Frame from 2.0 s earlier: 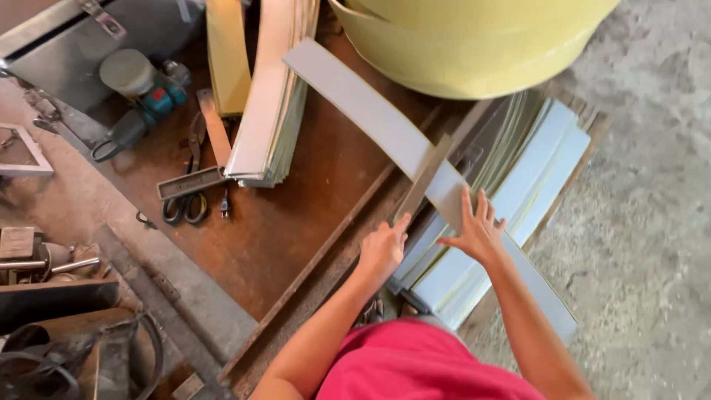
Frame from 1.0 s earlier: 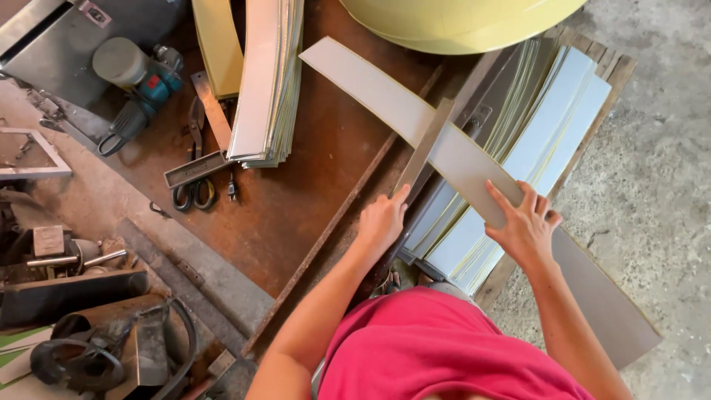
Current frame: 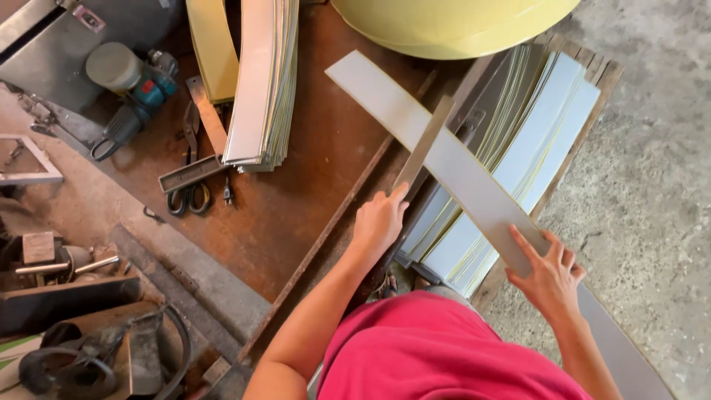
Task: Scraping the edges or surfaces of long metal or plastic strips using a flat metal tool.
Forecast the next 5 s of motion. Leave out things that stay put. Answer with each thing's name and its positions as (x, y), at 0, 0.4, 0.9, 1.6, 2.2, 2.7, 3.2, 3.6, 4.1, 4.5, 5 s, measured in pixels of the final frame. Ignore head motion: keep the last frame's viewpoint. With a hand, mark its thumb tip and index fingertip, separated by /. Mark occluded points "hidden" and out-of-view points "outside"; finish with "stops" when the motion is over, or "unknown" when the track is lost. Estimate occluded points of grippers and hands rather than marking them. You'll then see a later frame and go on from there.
flat metal file with dark handle: (416, 162) (414, 160) (404, 171) (402, 175) (403, 167) (395, 195) (394, 185) (386, 195) (396, 174) (387, 180) (394, 168)
curved gray strip with yellow edges: (505, 222) (507, 223) (493, 198) (545, 217) (541, 211) (533, 208) (518, 195) (516, 199) (527, 202) (541, 216) (550, 226)
left hand: (405, 200)/(407, 179) (400, 204)/(404, 185) (392, 215)/(393, 192) (389, 226)/(392, 202) (385, 229)/(389, 205) (378, 237)/(382, 216) (379, 235)/(383, 214) (374, 241)/(376, 220) (382, 236)/(384, 211) (379, 236)/(381, 214) (384, 230)/(385, 206)
right hand: (506, 275)/(512, 228) (507, 272)/(517, 224) (456, 207)/(457, 154) (493, 217)/(495, 164) (487, 211)/(489, 158) (475, 201)/(476, 148) (460, 194)/(456, 142) (446, 180)/(445, 128) (472, 200)/(469, 145) (495, 227)/(494, 174) (501, 225)/(502, 174)

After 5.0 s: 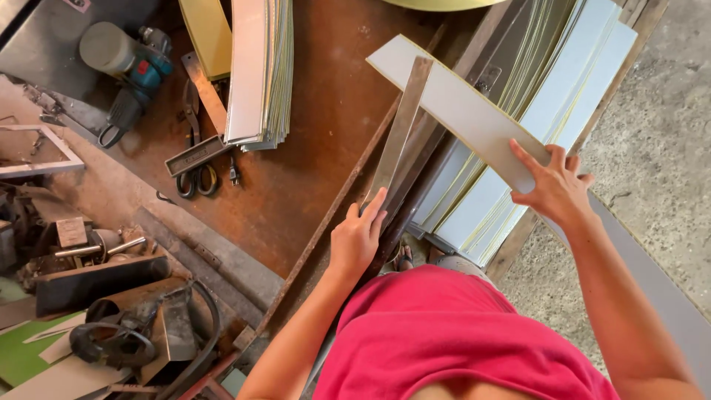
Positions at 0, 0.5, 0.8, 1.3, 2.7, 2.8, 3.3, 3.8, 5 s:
flat metal file with dark handle: (391, 150) (355, 166) (332, 159) stops
curved gray strip with yellow edges: (564, 202) (517, 150) (369, 73) (240, 7) outside outside outside (248, 17) (248, 17)
left hand: (383, 216)/(383, 192) (366, 201)/(352, 179) (448, 199)/(423, 155) (249, 90)/(241, 76) (281, 105)/(252, 74) (280, 104)/(252, 72) (280, 106)/(253, 72) (337, 95)/(309, 70) (407, 169)/(400, 148)
right hand: (513, 203)/(512, 147) (499, 184)/(511, 123) (325, 69)/outside (357, 70)/(359, 40) (382, 110)/(375, 111) (383, 110)/(375, 110) (383, 110)/(376, 112) (391, 110)/(380, 104) (450, 182)/(464, 184)

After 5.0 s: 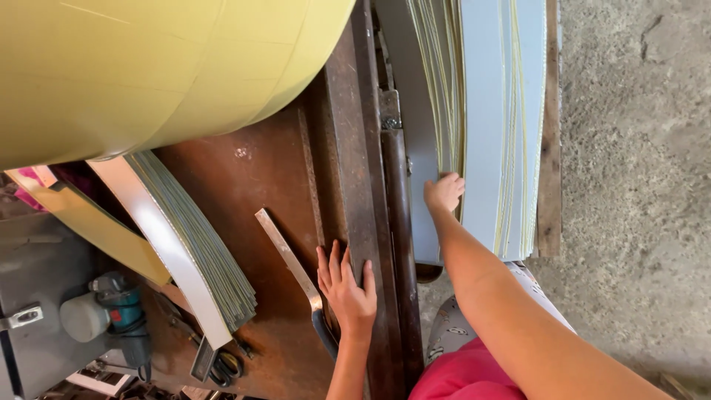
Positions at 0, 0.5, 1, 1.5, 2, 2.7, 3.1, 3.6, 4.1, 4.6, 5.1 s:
flat metal file with dark handle: (300, 278) (300, 278) (300, 278) (300, 278) (301, 280) (299, 284) (292, 287) (311, 328) (339, 330) (316, 292) (339, 288)
curved gray strip with yellow edges: (416, 100) (416, 100) (401, 101) (509, 92) (460, 154) (94, 397) (94, 397) outside (157, 392) (162, 375) (155, 388)
left hand: (367, 261)/(347, 246) (363, 260)/(343, 245) (363, 260)/(342, 247) (359, 252)/(341, 238) (322, 309)/(293, 307) (322, 318)/(298, 315) (310, 316)/(293, 309) (349, 381)/(337, 366) (357, 395)/(336, 375) (352, 373)/(332, 353) (362, 361)/(344, 340)
right hand: (429, 183)/(444, 175) (410, 138)/(433, 117) (414, 131)/(418, 128) (517, 127)/(520, 131) (540, 115)/(585, 61) (215, 326)/(196, 330) (371, 80)/(370, 75) (379, 217)/(377, 203) (382, 243)/(376, 227) (379, 238)/(372, 222) (379, 236)/(372, 221)

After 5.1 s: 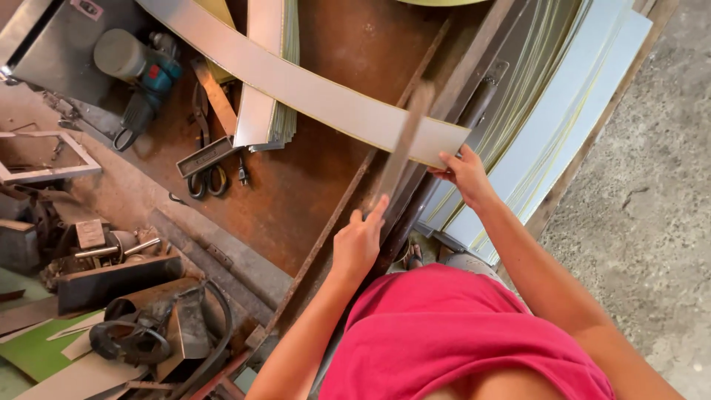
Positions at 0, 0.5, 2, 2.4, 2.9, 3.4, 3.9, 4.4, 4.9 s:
flat metal file with dark handle: (397, 162) (400, 169) (427, 106) (428, 92) (423, 114) (436, 80) (437, 93) (434, 87) (421, 112)
curved gray strip with yellow edges: (289, 84) (316, 90) (355, 76) (365, 53) (369, 55) (370, 52) (386, 69) (399, 63) (401, 66)
left hand: (380, 221)/(382, 195) (386, 225)/(391, 200) (413, 148)/(421, 125) (415, 154)/(418, 129) (413, 158)/(419, 133) (424, 140)/(430, 114) (425, 136)/(434, 114) (421, 142)/(420, 117) (412, 156)/(418, 129)
right hand: (443, 153)/(441, 144) (476, 173)/(478, 161) (462, 123)/(467, 60) (466, 121)/(474, 60) (471, 118)/(478, 56) (468, 114)/(480, 52) (455, 121)/(482, 60) (475, 123)/(490, 59) (472, 124)/(488, 55)

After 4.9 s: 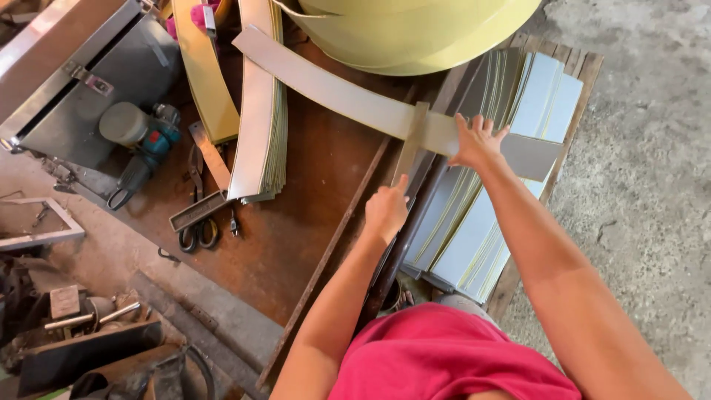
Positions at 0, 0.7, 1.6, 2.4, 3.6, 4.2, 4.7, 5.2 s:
flat metal file with dark handle: (407, 156) (409, 139) (413, 142) (404, 144) (406, 136) (409, 140) (402, 159) (408, 162)
curved gray strip with yellow edges: (389, 116) (393, 115) (408, 121) (423, 122) (438, 137) (450, 138) (460, 137) (458, 141)
right hand: (451, 166)/(459, 110) (434, 166)/(450, 120) (452, 162)/(460, 108) (462, 167)/(471, 109) (447, 171)/(457, 121) (436, 164)/(449, 115) (442, 159)/(453, 110) (432, 163)/(444, 110)

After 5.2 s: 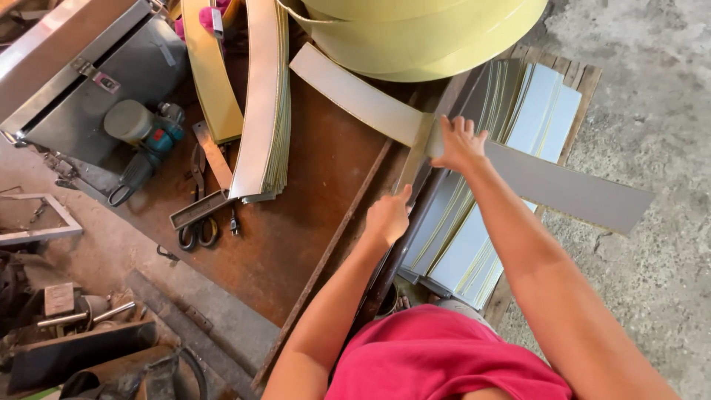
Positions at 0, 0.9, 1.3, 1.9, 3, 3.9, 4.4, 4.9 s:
flat metal file with dark handle: (411, 167) (409, 146) (411, 163) (411, 170) (405, 165) (407, 168) (409, 167) (402, 171)
curved gray strip with yellow edges: (461, 147) (460, 148) (462, 153) (464, 182) (455, 188) (446, 183) (460, 191) (464, 197)
right hand: (435, 168)/(447, 116) (438, 170)/(447, 122) (431, 171)/(443, 120) (430, 192)/(443, 145) (430, 199)/(443, 150) (423, 195)/(436, 144) (432, 199)/(443, 150) (435, 208)/(440, 157)

